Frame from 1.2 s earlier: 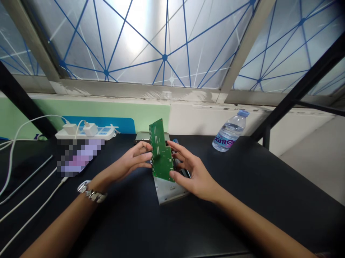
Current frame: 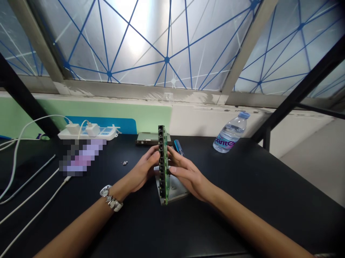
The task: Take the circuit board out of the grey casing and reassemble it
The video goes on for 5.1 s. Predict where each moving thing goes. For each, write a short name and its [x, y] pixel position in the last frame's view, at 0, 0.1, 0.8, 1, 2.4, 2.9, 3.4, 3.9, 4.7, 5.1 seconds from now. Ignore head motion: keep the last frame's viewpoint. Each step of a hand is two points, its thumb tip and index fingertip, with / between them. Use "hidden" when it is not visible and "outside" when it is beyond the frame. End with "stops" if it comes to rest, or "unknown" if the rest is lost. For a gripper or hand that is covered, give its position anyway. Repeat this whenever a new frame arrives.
green circuit board: [163, 163] [167, 165] [171, 160] [170, 150] [170, 163] [165, 156] [171, 164] [174, 162] [167, 159] [164, 155]
left hand: [159, 151]/[167, 147] [162, 153]/[168, 147] [155, 146]/[168, 147] [149, 144]/[160, 143] [173, 190]/[172, 148] [169, 180]/[168, 143] [164, 185]/[167, 140] [158, 174]/[163, 138] [155, 166]/[154, 133] [151, 158]/[146, 128]
right hand: [168, 170]/[163, 145] [166, 178]/[163, 143] [169, 177]/[162, 144] [177, 160]/[168, 146] [170, 160]/[164, 150] [171, 162]/[166, 146] [179, 153]/[170, 151] [190, 159]/[183, 147] [185, 164]/[176, 146] [175, 158]/[174, 159]

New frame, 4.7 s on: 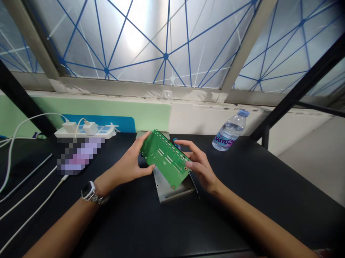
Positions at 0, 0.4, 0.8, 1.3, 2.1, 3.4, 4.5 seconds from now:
green circuit board: [166, 158] [163, 153] [161, 150] [166, 144] [165, 158] [155, 158] [162, 156]
left hand: [154, 165]/[153, 132] [150, 156]/[145, 126] [151, 152]/[144, 154] [150, 148]/[148, 149] [152, 152]/[153, 153] [147, 145]/[162, 151] [140, 142]/[152, 137]
right hand: [184, 163]/[175, 144] [174, 157]/[173, 157] [173, 159]/[173, 157] [173, 158]/[180, 164] [179, 157]/[174, 136] [181, 186]/[168, 151] [173, 156]/[172, 154]

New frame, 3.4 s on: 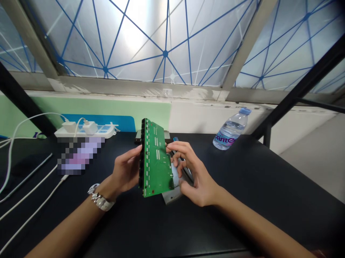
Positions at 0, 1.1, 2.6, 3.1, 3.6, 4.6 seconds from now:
green circuit board: [155, 158] [162, 155] [171, 154] [170, 153] [168, 148] [165, 143]
left hand: [146, 145]/[161, 150] [139, 141]/[152, 136] [170, 183]/[168, 142] [161, 174]/[157, 135] [146, 142]/[141, 148] [134, 137]/[136, 145]
right hand: [181, 185]/[168, 150] [173, 156]/[172, 153] [175, 153]/[169, 149] [187, 143]/[180, 147] [189, 140]/[189, 145] [195, 139]/[194, 147]

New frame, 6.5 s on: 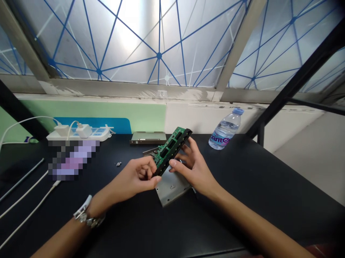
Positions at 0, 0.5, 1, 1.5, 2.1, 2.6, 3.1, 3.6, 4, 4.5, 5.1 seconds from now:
green circuit board: [170, 150] [164, 160] [163, 163] [161, 163] [163, 165] [162, 158] [164, 162] [163, 160] [161, 158] [160, 156] [166, 156]
left hand: [162, 178]/[152, 177] [143, 151]/[143, 154] [150, 154]/[147, 160] [149, 156]/[147, 157] [154, 159]/[160, 151] [156, 178]/[169, 166] [155, 174]/[152, 144] [147, 161]/[141, 134] [147, 158]/[145, 162] [146, 153]/[145, 159] [145, 152]/[148, 152]
right hand: [170, 163]/[179, 137] [170, 160]/[174, 147] [172, 157]/[177, 142] [170, 165]/[169, 143] [168, 163]/[168, 142] [173, 160]/[172, 139] [187, 146]/[170, 140] [172, 163]/[170, 155] [171, 167]/[169, 160] [172, 155]/[178, 164] [183, 158]/[174, 145]

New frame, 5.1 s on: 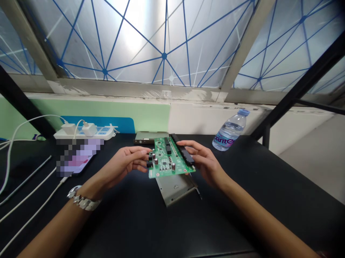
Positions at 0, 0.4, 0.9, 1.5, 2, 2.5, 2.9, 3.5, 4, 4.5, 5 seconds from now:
green circuit board: [170, 156] [171, 162] [166, 167] [171, 152] [174, 168] [180, 165] [166, 164] [167, 173] [169, 177] stops
grey metal casing tray: [174, 183] [174, 183] [174, 183] [174, 183] [174, 183] [174, 183] [174, 183] [174, 183] [174, 183] [174, 183] [169, 176]
left hand: [149, 152]/[152, 152] [156, 159]/[161, 159] [165, 175]/[171, 157] [151, 152]/[156, 148] [150, 166]/[168, 160] [153, 180]/[179, 168] [156, 156]/[159, 156] [164, 168]/[155, 171] [163, 171]/[153, 183] [153, 158]/[151, 163] [148, 153]/[153, 153]
right hand: [188, 158]/[179, 145] [181, 163]/[171, 150] [164, 193]/[172, 146] [181, 159]/[180, 140] [172, 166]/[165, 155] [172, 177]/[168, 160] [173, 162]/[173, 153] [177, 164]/[176, 158] [180, 165]/[177, 167] [167, 175]/[175, 174] [172, 170]/[177, 173]

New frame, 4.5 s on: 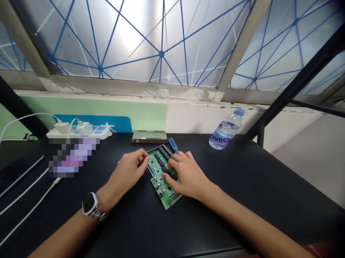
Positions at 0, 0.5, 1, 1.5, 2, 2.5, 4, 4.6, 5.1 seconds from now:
green circuit board: [165, 176] [167, 175] [166, 175] [167, 175] [168, 174] [159, 172] [155, 173] stops
grey metal casing tray: [167, 176] [165, 175] [165, 175] [166, 175] [167, 175] [159, 173] [155, 173] stops
blue-handled screwdriver: [174, 146] [174, 146] [174, 146] [174, 146] [174, 146] [174, 146] [174, 146] [174, 146] [181, 162]
left hand: [149, 158]/[148, 162] [144, 152]/[150, 152] [144, 153]/[151, 152] [145, 153]/[151, 152] [144, 153]/[150, 152] [135, 147]/[136, 149] [129, 154]/[129, 156] [144, 155]/[144, 158] [147, 151]/[146, 156]
right hand: [164, 174]/[172, 173] [169, 169]/[174, 171] [168, 168]/[173, 171] [169, 168]/[174, 172] [174, 164]/[175, 160] [173, 175]/[176, 176] [167, 168]/[168, 163] [165, 161]/[169, 157] [179, 160]/[182, 162]

